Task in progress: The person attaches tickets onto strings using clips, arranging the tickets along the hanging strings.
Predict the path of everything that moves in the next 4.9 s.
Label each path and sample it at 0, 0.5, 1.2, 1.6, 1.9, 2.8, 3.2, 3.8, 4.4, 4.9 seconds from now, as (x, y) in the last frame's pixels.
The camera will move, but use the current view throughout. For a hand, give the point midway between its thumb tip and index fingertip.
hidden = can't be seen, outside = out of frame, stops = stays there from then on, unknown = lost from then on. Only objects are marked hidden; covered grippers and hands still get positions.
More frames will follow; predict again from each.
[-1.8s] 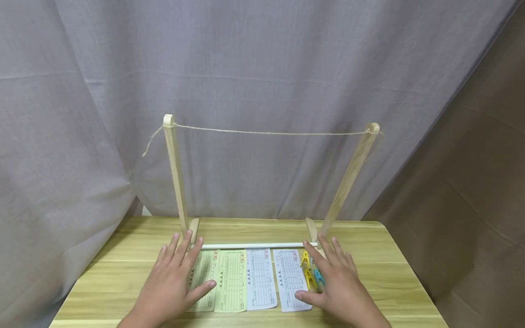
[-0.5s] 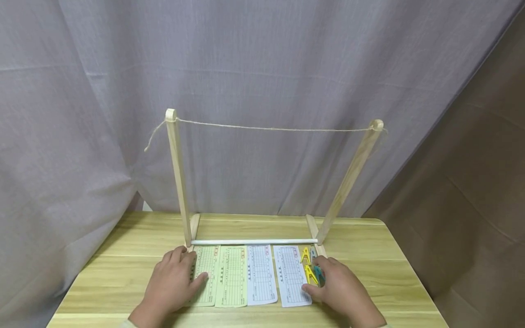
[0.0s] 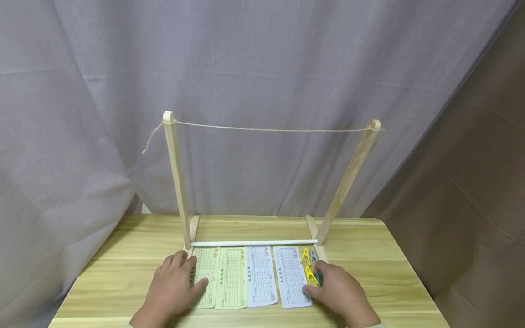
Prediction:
green paper ticket: (204, 275) (204, 275) (205, 277) (206, 278) (206, 279) (205, 277) (204, 276) (205, 267) (208, 259) (204, 247)
yellow plastic clip: (311, 275) (311, 275) (309, 274) (309, 274) (309, 274) (309, 275) (309, 274) (305, 270) (300, 263) (300, 251)
left hand: (210, 268) (211, 269) (212, 272) (211, 274) (213, 275) (207, 268) (207, 273) (207, 266) (210, 262) (207, 249)
right hand: (316, 281) (317, 283) (316, 281) (317, 280) (318, 280) (320, 281) (322, 280) (314, 266) (313, 261) (313, 246)

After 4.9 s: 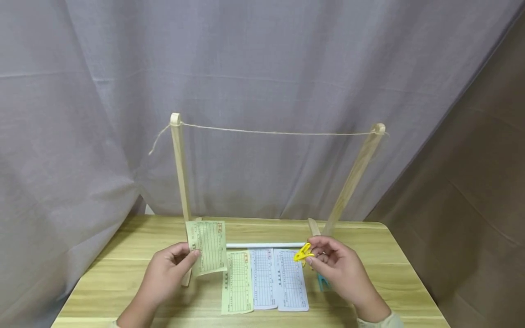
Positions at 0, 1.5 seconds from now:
green paper ticket: (208, 248) (213, 202)
yellow plastic clip: (303, 253) (280, 189)
left hand: (210, 251) (213, 207)
right hand: (316, 249) (294, 185)

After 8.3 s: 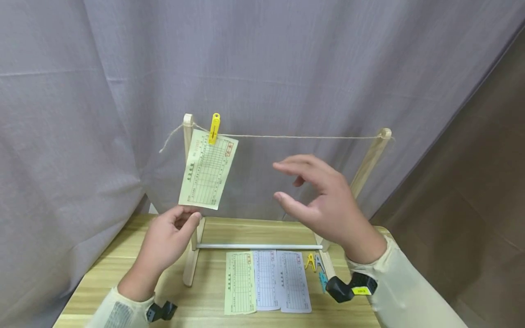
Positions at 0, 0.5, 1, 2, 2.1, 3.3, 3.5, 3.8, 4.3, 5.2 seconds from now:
blue plastic clip: (323, 282) (323, 282) (323, 282) (323, 282) (323, 282) (323, 282) (323, 282) (323, 282) (330, 285) (330, 290)
left hand: (211, 210) (213, 223) (220, 235) (235, 267) (236, 269) (241, 283) (241, 284) (238, 284) (235, 283) (235, 290)
right hand: (284, 182) (306, 216) (319, 237) (336, 267) (336, 270) (337, 297) (336, 297) (337, 298) (338, 300) (343, 300)

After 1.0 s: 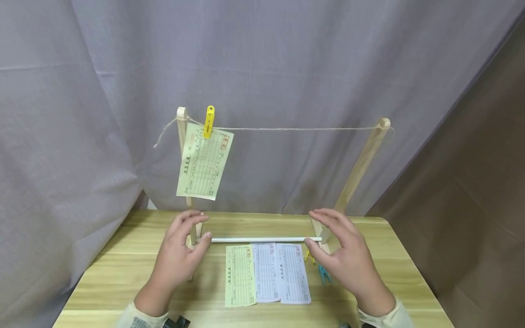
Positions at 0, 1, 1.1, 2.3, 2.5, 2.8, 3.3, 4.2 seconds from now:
left hand: (219, 225) (235, 254) (236, 256) (241, 269) (241, 269) (239, 269) (235, 268) (235, 274)
right hand: (315, 227) (332, 253) (332, 256) (332, 280) (332, 280) (333, 281) (333, 283) (338, 283)

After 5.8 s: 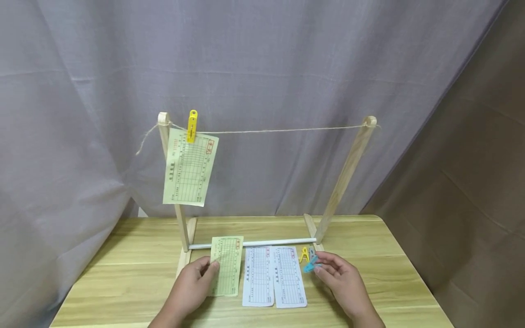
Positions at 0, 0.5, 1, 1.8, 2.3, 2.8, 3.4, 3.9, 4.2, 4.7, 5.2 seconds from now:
green paper ticket: (226, 266) (222, 259) (224, 244) (231, 221) (232, 215) (233, 210) (235, 201) (237, 186) (235, 180) (237, 175) (240, 173)
blue plastic clip: (311, 265) (304, 257) (302, 241) (302, 213) (303, 200) (303, 192) (298, 174) (289, 155) (280, 141) (261, 124) (250, 123)
left hand: (229, 265) (225, 261) (222, 249) (233, 224) (233, 218) (234, 213) (234, 206) (237, 190) (234, 185) (237, 176) (239, 176)
right hand: (323, 260) (317, 252) (315, 237) (315, 210) (317, 198) (316, 189) (312, 170) (304, 149) (296, 133) (276, 116) (263, 113)

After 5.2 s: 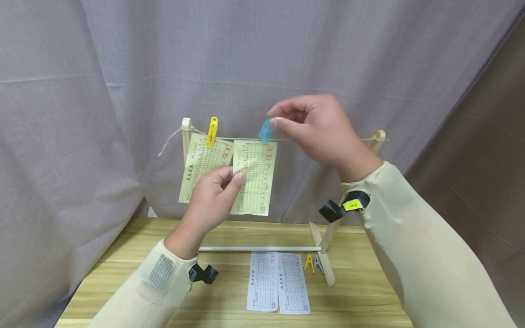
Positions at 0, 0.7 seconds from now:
right hand: (279, 122) (269, 125)

